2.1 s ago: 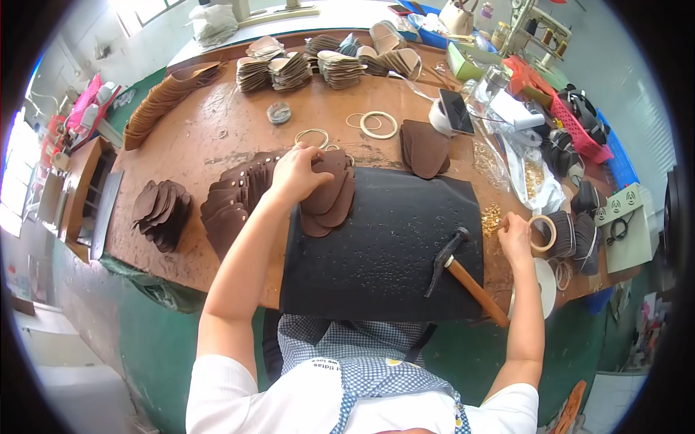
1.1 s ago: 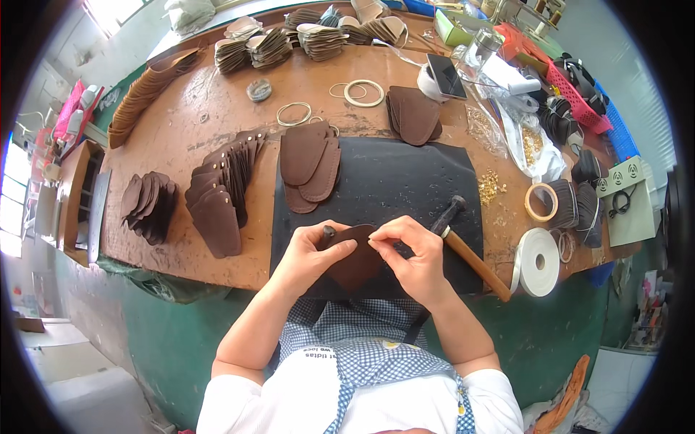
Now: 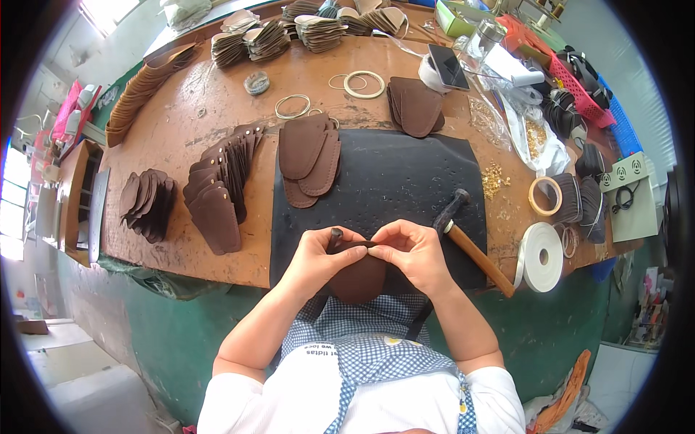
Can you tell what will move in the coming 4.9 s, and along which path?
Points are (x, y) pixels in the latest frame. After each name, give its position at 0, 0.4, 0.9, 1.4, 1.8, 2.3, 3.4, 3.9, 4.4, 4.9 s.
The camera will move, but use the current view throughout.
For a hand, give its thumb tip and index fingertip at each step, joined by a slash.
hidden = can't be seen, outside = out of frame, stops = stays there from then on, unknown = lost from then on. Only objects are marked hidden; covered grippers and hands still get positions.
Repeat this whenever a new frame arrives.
brown leather piece: (357, 277) (365, 282) (360, 281) (362, 282) (355, 280) (361, 284) (332, 217) stops
small metal rivet punch: (336, 235) (340, 268) (335, 241) (335, 240) (335, 242) (341, 244) hidden hidden hidden hidden
left hand: (362, 251)/(361, 244) (363, 269)/(365, 259) (363, 252)/(362, 252) (365, 256)/(363, 252) (363, 258)/(360, 253) (368, 261)/(363, 257) (331, 265)/(352, 244) (333, 262)/(354, 244) stops
right hand: (370, 252)/(373, 244) (380, 265)/(379, 260) (375, 259)/(378, 235) (373, 259)/(376, 231) (372, 262)/(373, 233) (376, 263)/(379, 235) (496, 136)/(497, 138) (481, 128)/(480, 121) (473, 129)/(473, 121) (484, 135)/(484, 133)

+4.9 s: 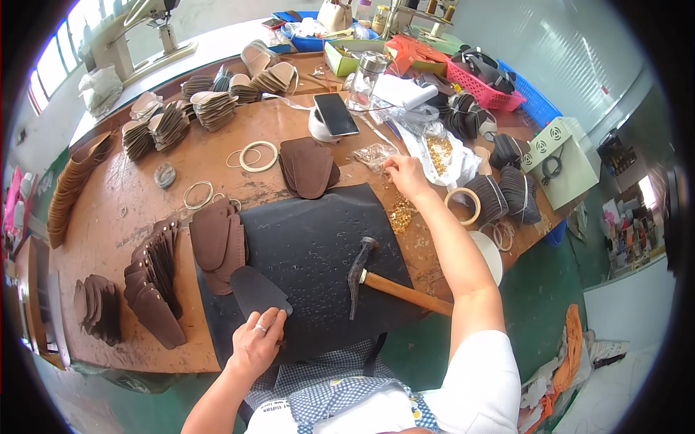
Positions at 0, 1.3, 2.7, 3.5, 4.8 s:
brown leather piece: (257, 292) (261, 292) (261, 291) (259, 293) (277, 310)
left hand: (273, 332)/(283, 314) (284, 340)/(289, 311) (284, 341)/(286, 315) (282, 340)/(285, 316) (238, 287)/(236, 281)
right hand: (385, 167)/(386, 166) (298, 302)/(292, 298) (295, 303)/(292, 302) (293, 309)/(291, 304) (386, 287)/(385, 270)

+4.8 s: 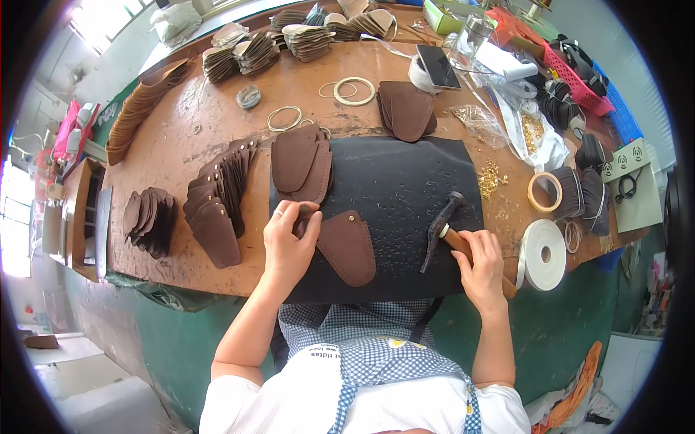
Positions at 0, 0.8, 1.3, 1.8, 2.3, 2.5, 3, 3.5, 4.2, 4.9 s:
hammer with wooden handle: (458, 243) (436, 246) (408, 251) (409, 250) (410, 250) (407, 250) hidden hidden (408, 250) (410, 251)
small metal rivet punch: (302, 218) (335, 220) (336, 222) (334, 222) (303, 213) (328, 205) (344, 221) (345, 219) (290, 226) (320, 209)
left hand: (314, 214)/(313, 208) (341, 217)/(347, 210) (343, 222)/(351, 214) (341, 222)/(346, 213) (322, 213)/(316, 204) (344, 207)/(341, 202) (345, 222)/(351, 214) (348, 222)/(350, 215) (297, 226)/(295, 218) (336, 209)/(332, 200)
right hand: (460, 251)/(464, 234) (436, 257)/(436, 241) (408, 264)/(409, 246) unknown

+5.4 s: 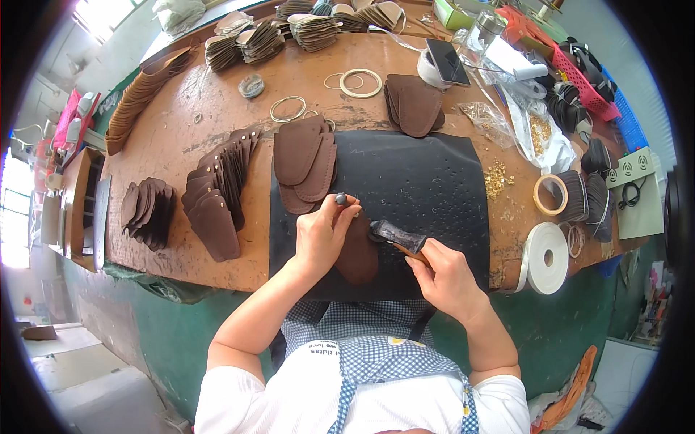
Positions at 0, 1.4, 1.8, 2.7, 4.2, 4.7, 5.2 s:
hammer with wooden handle: (412, 250) (449, 230) (446, 235) (452, 234) (457, 240) stops
brown leather piece: (356, 248) (356, 248) (351, 246) (210, 231) stops
brown leather piece: (296, 150) (296, 150) (296, 150) (296, 150) (296, 150) (302, 154) (326, 188)
small metal rivet punch: (340, 202) (314, 200) (324, 214) (244, 82) (236, 147) (265, 160) (307, 180)
small gold rivet: (356, 214) (356, 214) (351, 215) hidden hidden hidden (218, 203)
left hand: (354, 207)/(347, 202) (335, 203)/(336, 201) (337, 230)/(322, 219) (246, 74)/(237, 84) (241, 152)/(248, 152) (305, 144)/(291, 127) (325, 188)/(315, 165)
right hand: (412, 263)/(413, 243) (450, 238)/(454, 210) (454, 234)/(456, 217) (452, 228)/(448, 215) (510, 197)/(511, 197) (512, 195)/(508, 194) (518, 198)/(516, 192)

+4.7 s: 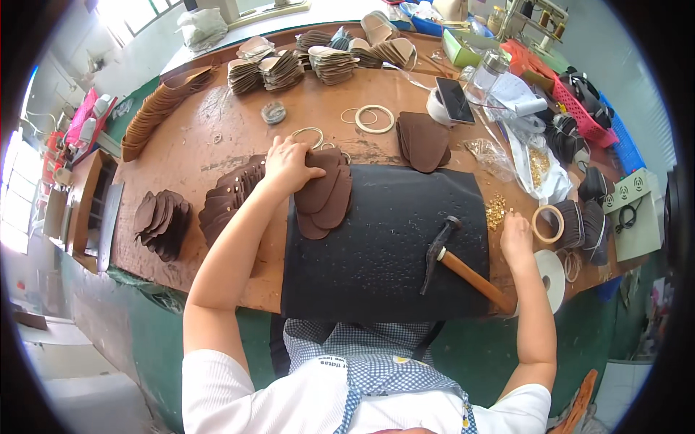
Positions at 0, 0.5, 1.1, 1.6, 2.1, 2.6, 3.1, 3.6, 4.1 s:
brown leather piece: (317, 182) (345, 213) (363, 291) (371, 303) (376, 300) (383, 297) (373, 281) (373, 306) (372, 300)
small metal rivet punch: (284, 185) (325, 207) (333, 269) (345, 271) (364, 279) (374, 283) (356, 278) (338, 273) (341, 269)
small gold rivet: hidden hidden (393, 272) (378, 274) (390, 276) (391, 281) (392, 288) (388, 282) (384, 277)
left hand: (320, 173)/(307, 156) (341, 215)/(333, 193) (364, 275)/(365, 268) (374, 278)/(375, 267) (383, 282)/(384, 272) (386, 288)/(388, 273) (373, 299)/(386, 285) (377, 278)/(375, 275) (377, 276)/(375, 272)
right hand: (511, 225)/(508, 224) (517, 227)/(515, 222) (398, 278)/(394, 268) (385, 277)/(384, 270) (393, 281)/(396, 274) (397, 282)/(400, 272) (394, 294)/(397, 293) (386, 283)/(392, 269) (389, 278)/(390, 263)

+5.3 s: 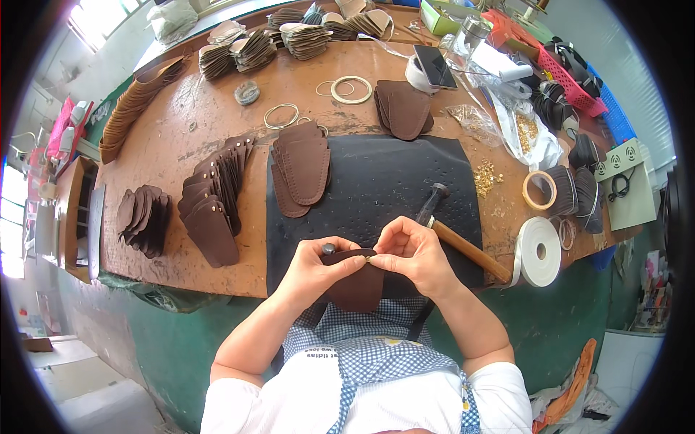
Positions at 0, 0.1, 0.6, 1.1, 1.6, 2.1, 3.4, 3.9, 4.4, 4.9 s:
brown leather piece: (355, 282) (353, 283) (358, 288) (351, 191) (336, 217) (339, 217) (338, 220) (336, 217) (334, 220) (345, 261)
small metal rivet punch: (328, 251) (327, 251) (325, 258) hidden hidden hidden hidden hidden hidden (313, 240)
small gold rivet: (367, 259) (366, 261) hidden hidden hidden hidden hidden hidden hidden (354, 233)
left hand: (360, 262)/(358, 256) (359, 261)/(358, 257) (357, 270)/(351, 265) (348, 223)/(358, 219) (341, 265)/(354, 248) (342, 274)/(358, 247) (342, 277)/(355, 254) (340, 269)/(347, 253) (312, 249)/(318, 244) (321, 242)/(319, 233)
right hand: (374, 261)/(379, 243) (371, 262)/(374, 242) (367, 272)/(369, 246) (479, 152)/(482, 150) (476, 150)/(478, 149) (375, 231)/(371, 230) (364, 247)/(365, 241) (363, 244)/(365, 237) (404, 232)/(397, 225) (442, 229)/(439, 223)

